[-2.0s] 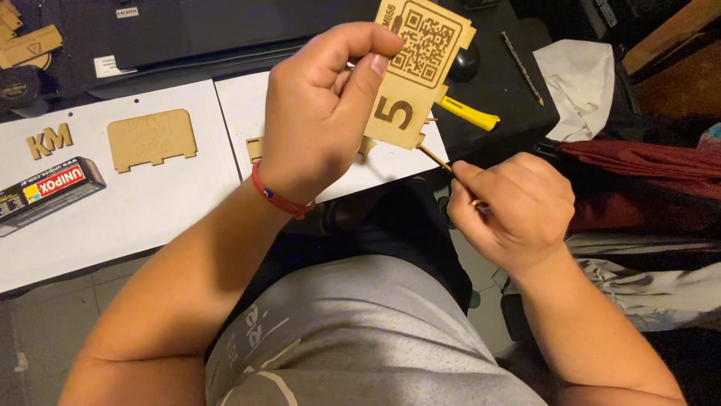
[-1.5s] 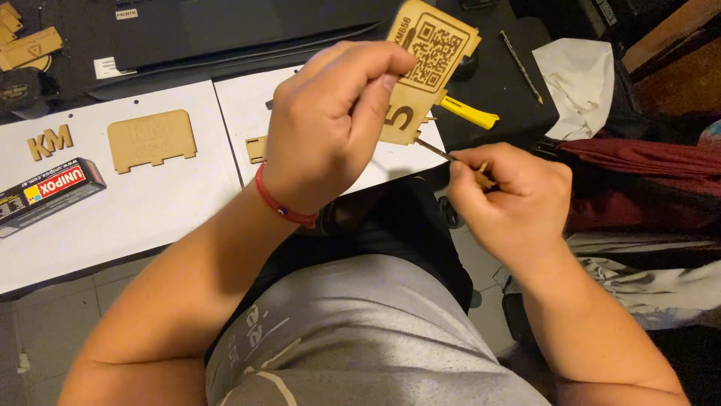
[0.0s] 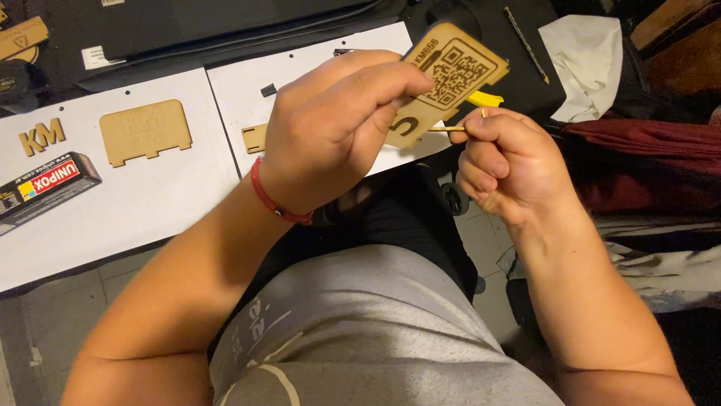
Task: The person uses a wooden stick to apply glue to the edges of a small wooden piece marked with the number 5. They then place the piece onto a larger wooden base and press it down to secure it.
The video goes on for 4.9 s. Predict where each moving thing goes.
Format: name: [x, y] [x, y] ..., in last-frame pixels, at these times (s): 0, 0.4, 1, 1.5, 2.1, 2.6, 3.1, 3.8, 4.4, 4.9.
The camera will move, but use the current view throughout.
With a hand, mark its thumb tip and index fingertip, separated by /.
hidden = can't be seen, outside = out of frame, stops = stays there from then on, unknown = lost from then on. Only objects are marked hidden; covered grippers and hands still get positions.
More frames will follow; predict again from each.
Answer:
wooden plaque with number 5 and QR code: [437, 88] [422, 76] [404, 66] [397, 67] [393, 61] [396, 65] [397, 68] [409, 69] [400, 70] [390, 73]
thin wooden glue stick: [456, 129] [455, 133] [447, 144] [441, 158] [450, 128] [463, 142] [458, 147] [457, 140] [460, 130] [571, 143]
left hand: [393, 90]/[420, 84] [382, 74]/[407, 64] [368, 54]/[384, 43] [362, 44]/[376, 33] [360, 42]/[370, 28] [368, 50]/[375, 39] [367, 52]/[376, 42] [365, 64]/[377, 54] [362, 60]/[375, 50] [359, 64]/[362, 42]
right hand: [468, 124]/[460, 134] [473, 131]/[463, 144] [465, 144]/[460, 149] [461, 160]/[459, 161] [469, 137]/[464, 134] [480, 152]/[480, 140] [479, 153]/[479, 148] [476, 135]/[466, 145] [482, 126]/[471, 141] [595, 174]/[585, 139]

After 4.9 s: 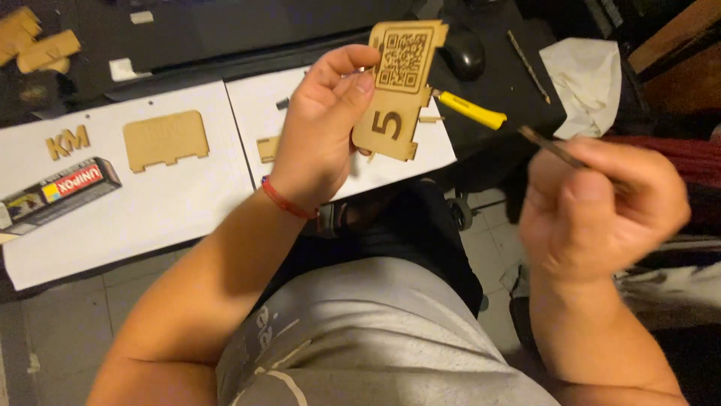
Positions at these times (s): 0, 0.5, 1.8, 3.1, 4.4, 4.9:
wooden plaque with number 5 and QR code: [398, 90] [376, 113] [233, 81] [356, 127] [380, 138] [383, 139]
thin wooden glue stick: [566, 156] [491, 146] [420, 97] [378, 172] [389, 163] [397, 168]
left hand: [370, 81]/[373, 62] [369, 99]/[424, 103] [212, 35]/[256, 64] [334, 98]/[376, 107] [361, 105]/[397, 116] [361, 109]/[392, 117]
right hand: [587, 184]/[579, 152] [522, 168]/[511, 144] [436, 128]/[426, 121] [402, 179]/[380, 182] [408, 163]/[396, 172] [410, 170]/[406, 178]

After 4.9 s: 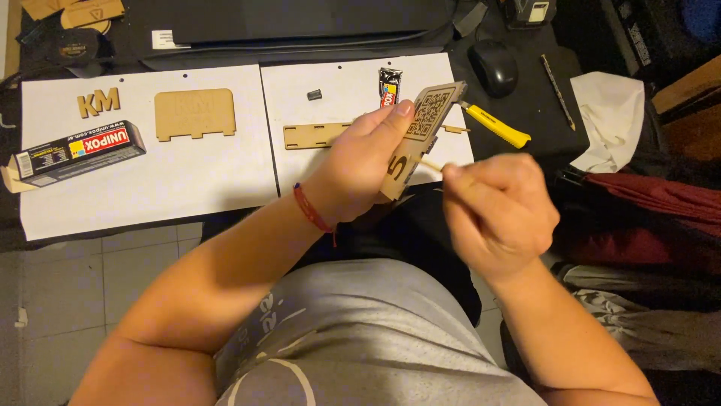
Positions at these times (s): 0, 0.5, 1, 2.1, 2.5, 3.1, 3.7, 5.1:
wooden plaque with number 5 and QR code: [417, 139] [415, 142] [413, 145] [408, 64] [422, 75] stops
thin wooden glue stick: [435, 167] [430, 163] [478, 147] [405, 139] [404, 138] [407, 134] [397, 129] [397, 140]
left hand: [401, 106]/[427, 119] [403, 114]/[429, 130] [404, 110]/[431, 135] [413, 42]/[409, 62] [426, 53]/[429, 70] [423, 59]/[416, 75] [418, 63]/[417, 82] [416, 68]/[411, 82]
right hand: [447, 171]/[443, 178] [451, 165]/[438, 173] [498, 155]/[500, 158] [415, 143]/[413, 139] [414, 140]/[412, 138] [421, 139]/[415, 136] [412, 124]/[411, 128] [400, 144]/[399, 148]

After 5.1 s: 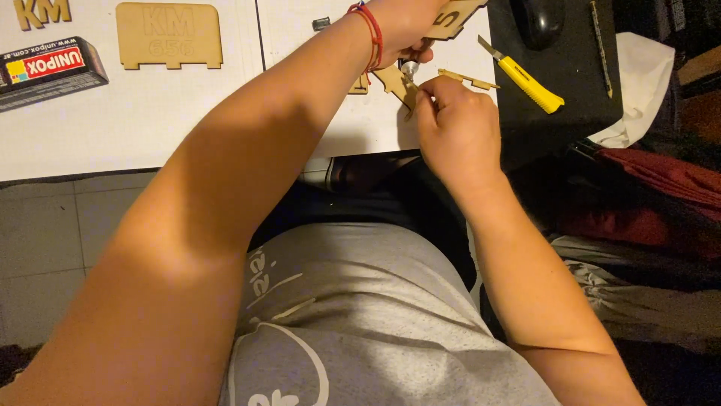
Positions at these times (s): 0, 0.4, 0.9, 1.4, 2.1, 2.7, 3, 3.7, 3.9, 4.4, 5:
wooden plaque with number 5 and QR code: [454, 15] [454, 16] [465, 6] [473, 9] [482, 65] [481, 81] [483, 80] [477, 94] [484, 99] stops
thin wooden glue stick: [420, 90] [419, 92] [488, 87] [566, 49] [535, 89] [526, 123] [532, 112] [565, 103] [551, 112] [544, 131] [582, 107]
left hand: outside/[441, 18] [445, 2]/[442, 23] outside outside outside/[523, 43] outside/[501, 63] [502, 0]/[500, 67] [496, 31]/[512, 84] [494, 37]/[515, 81] [494, 33]/[518, 74] [497, 31]/[510, 86]
right hand: [423, 95]/[420, 101] [433, 105]/[425, 103] [500, 101]/[492, 95] [579, 61]/[590, 49] [545, 112]/[545, 95] [548, 135]/[539, 129] [556, 126]/[549, 115] [582, 118]/[592, 120] [566, 126]/[573, 131] [565, 138]/[567, 153] [595, 123]/[604, 123]

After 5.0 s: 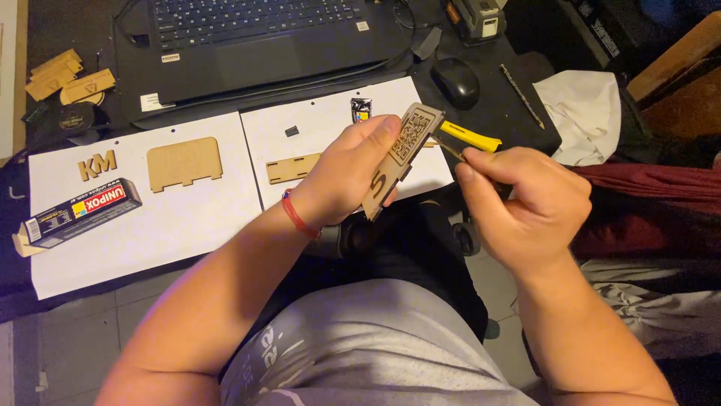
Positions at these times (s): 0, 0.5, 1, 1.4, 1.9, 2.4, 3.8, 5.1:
wooden plaque with number 5 and QR code: [400, 159] [402, 160] [398, 165] [370, 148] [278, 123] [277, 126] [286, 139] [285, 146]
thin wooden glue stick: [453, 152] [448, 146] [447, 149] [470, 142] [402, 149] stops
slotted wooden base: [294, 168] [294, 168] [294, 168] [294, 168] [294, 168] [294, 168] [294, 168] [272, 171]
left hand: [389, 117]/[417, 146] [396, 119]/[423, 143] [395, 124]/[420, 146] [364, 114]/[383, 129] [247, 118]/[254, 110] [257, 114]/[262, 115] [246, 153]/[233, 140] [256, 173]/[254, 157]
right hand: [464, 160]/[468, 160] [458, 153]/[461, 153] [453, 155]/[456, 152] [479, 152]/[484, 150] [412, 155]/[412, 149] [415, 127]/[411, 124] [301, 129]/[305, 125] [305, 137]/[317, 146]

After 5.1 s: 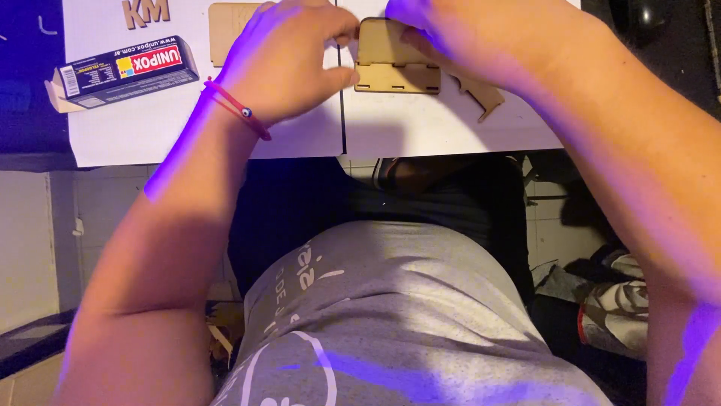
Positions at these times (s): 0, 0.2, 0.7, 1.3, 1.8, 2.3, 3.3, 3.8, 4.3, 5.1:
wooden plaque with number 5 and QR code: [392, 42] [390, 42] [390, 43] [389, 43] [396, 47] [391, 47] [393, 53] [394, 49] [401, 59] [354, 25]
slotted wooden base: [397, 78] [396, 78] [396, 78] [397, 78] [397, 79] [397, 79] [397, 79] [395, 71] [395, 84] [363, 45]
left hand: [347, 73]/[347, 48] [350, 81]/[348, 58] [352, 82]/[353, 61] [353, 82]/[352, 62] [379, 42]/[365, 31] [366, 44]/[352, 49] [338, 47]/[353, 49] [360, 41]/[353, 53] [355, 54]/[354, 66] [314, 20]/[320, 16]
right hand: [422, 35]/[435, 53] [422, 37]/[420, 29] [420, 45]/[422, 42] [399, 34]/[422, 44] [401, 46]/[388, 42] [417, 65]/[432, 69] [403, 68]/[450, 58] [408, 69]/[453, 38] [440, 126]/[450, 103] [441, 143]/[445, 112]

